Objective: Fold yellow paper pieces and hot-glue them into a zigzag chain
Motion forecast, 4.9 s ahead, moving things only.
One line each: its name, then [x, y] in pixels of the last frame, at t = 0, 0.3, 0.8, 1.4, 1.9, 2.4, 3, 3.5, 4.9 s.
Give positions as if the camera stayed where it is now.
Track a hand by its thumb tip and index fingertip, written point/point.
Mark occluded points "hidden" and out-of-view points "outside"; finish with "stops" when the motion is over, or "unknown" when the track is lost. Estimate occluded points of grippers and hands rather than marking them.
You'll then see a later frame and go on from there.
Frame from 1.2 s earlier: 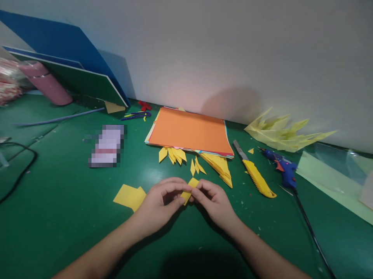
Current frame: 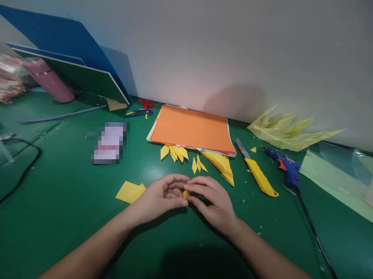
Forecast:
left hand: [190, 204]/[189, 182] [190, 202]/[190, 182] [187, 195]/[184, 192] [177, 187]/[182, 187] [177, 188]/[181, 187] [179, 193]/[181, 188] [175, 188]/[181, 185] [177, 192]/[181, 186] [176, 192]/[182, 182]
right hand: [189, 195]/[182, 189] [190, 196]/[185, 189] [191, 196]/[184, 195] [185, 196]/[183, 199] [186, 194]/[187, 200] [184, 194]/[184, 197] [186, 199]/[181, 196] [187, 198]/[181, 195] [188, 200]/[181, 198]

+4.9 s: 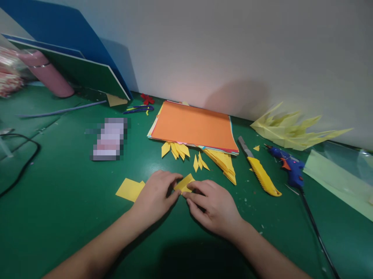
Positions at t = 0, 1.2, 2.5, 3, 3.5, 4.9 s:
small folded yellow paper piece: [185, 184] [185, 185] [187, 186] [189, 192] [193, 194] [194, 197]
left hand: [177, 190]/[183, 180] [178, 189]/[184, 180] [179, 186]/[184, 180] [178, 182]/[185, 178] [180, 197]/[189, 201] [178, 197]/[190, 201]
right hand: [189, 198]/[181, 196] [189, 196]/[182, 193] [191, 198]/[186, 200] [196, 188]/[190, 186] [194, 187]/[187, 178] [195, 186]/[189, 191]

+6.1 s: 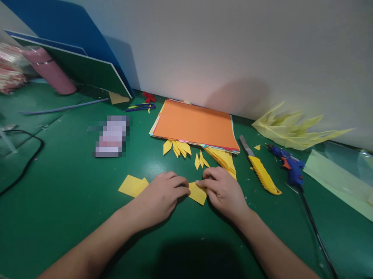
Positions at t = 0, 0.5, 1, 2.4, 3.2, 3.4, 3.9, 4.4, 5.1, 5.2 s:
right hand: [203, 181]/[195, 186] [196, 185]/[193, 187] [197, 187]/[195, 188] [195, 185]/[193, 189] [193, 186]/[191, 189] [194, 187]/[190, 190] [193, 190]/[190, 193] [193, 190]/[194, 197] stops

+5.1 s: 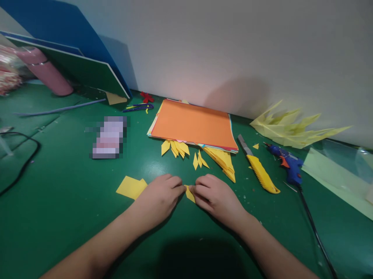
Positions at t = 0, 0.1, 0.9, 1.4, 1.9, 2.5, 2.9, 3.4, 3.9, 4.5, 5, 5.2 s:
left hand: [178, 191]/[184, 194] [178, 191]/[183, 196] [178, 191]/[184, 195] [180, 191]/[190, 187] [178, 192]/[183, 195] [177, 191]/[180, 196] [183, 190]/[178, 195] [181, 187]/[184, 193] [185, 190]/[187, 192] stops
right hand: [191, 191]/[193, 197] [191, 191]/[193, 198] [190, 190]/[194, 198] [190, 191]/[194, 198] [191, 191]/[194, 197] [201, 190]/[198, 196] [188, 194]/[184, 193] [189, 196]/[186, 195] [189, 191]/[191, 196] [191, 187]/[192, 193] stops

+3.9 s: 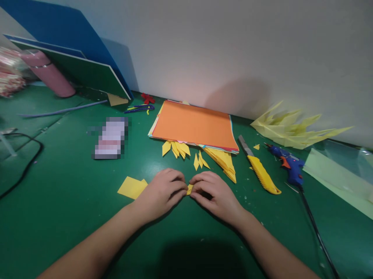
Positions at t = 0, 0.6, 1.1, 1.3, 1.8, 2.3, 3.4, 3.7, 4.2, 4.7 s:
left hand: [186, 190]/[188, 192] [186, 189]/[188, 193] [185, 190]/[187, 192] [185, 190]/[187, 192] [186, 188]/[187, 191] [184, 188]/[189, 192] [184, 197]/[193, 197] [185, 201]/[197, 195] [186, 202]/[200, 196] [186, 202]/[200, 195]
right hand: [190, 192]/[192, 197] [192, 188]/[193, 194] [191, 188]/[192, 192] [191, 188]/[191, 192] [190, 188]/[191, 193] [194, 187]/[194, 192] [207, 177]/[196, 175] [201, 178]/[195, 176] [197, 180]/[195, 177] [198, 177]/[193, 182]

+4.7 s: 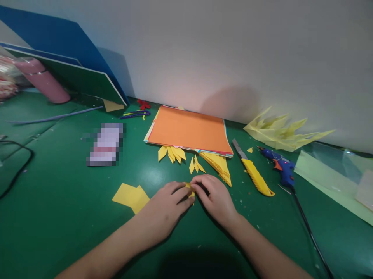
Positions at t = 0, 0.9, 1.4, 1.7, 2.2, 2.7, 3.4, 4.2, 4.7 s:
right hand: [194, 182]/[190, 187] [193, 185]/[189, 188] [193, 185]/[190, 189] [193, 186]/[190, 191] [197, 189]/[190, 191] [196, 186]/[192, 187] [197, 188]/[195, 196] [193, 188]/[189, 189] [193, 188]/[190, 190]

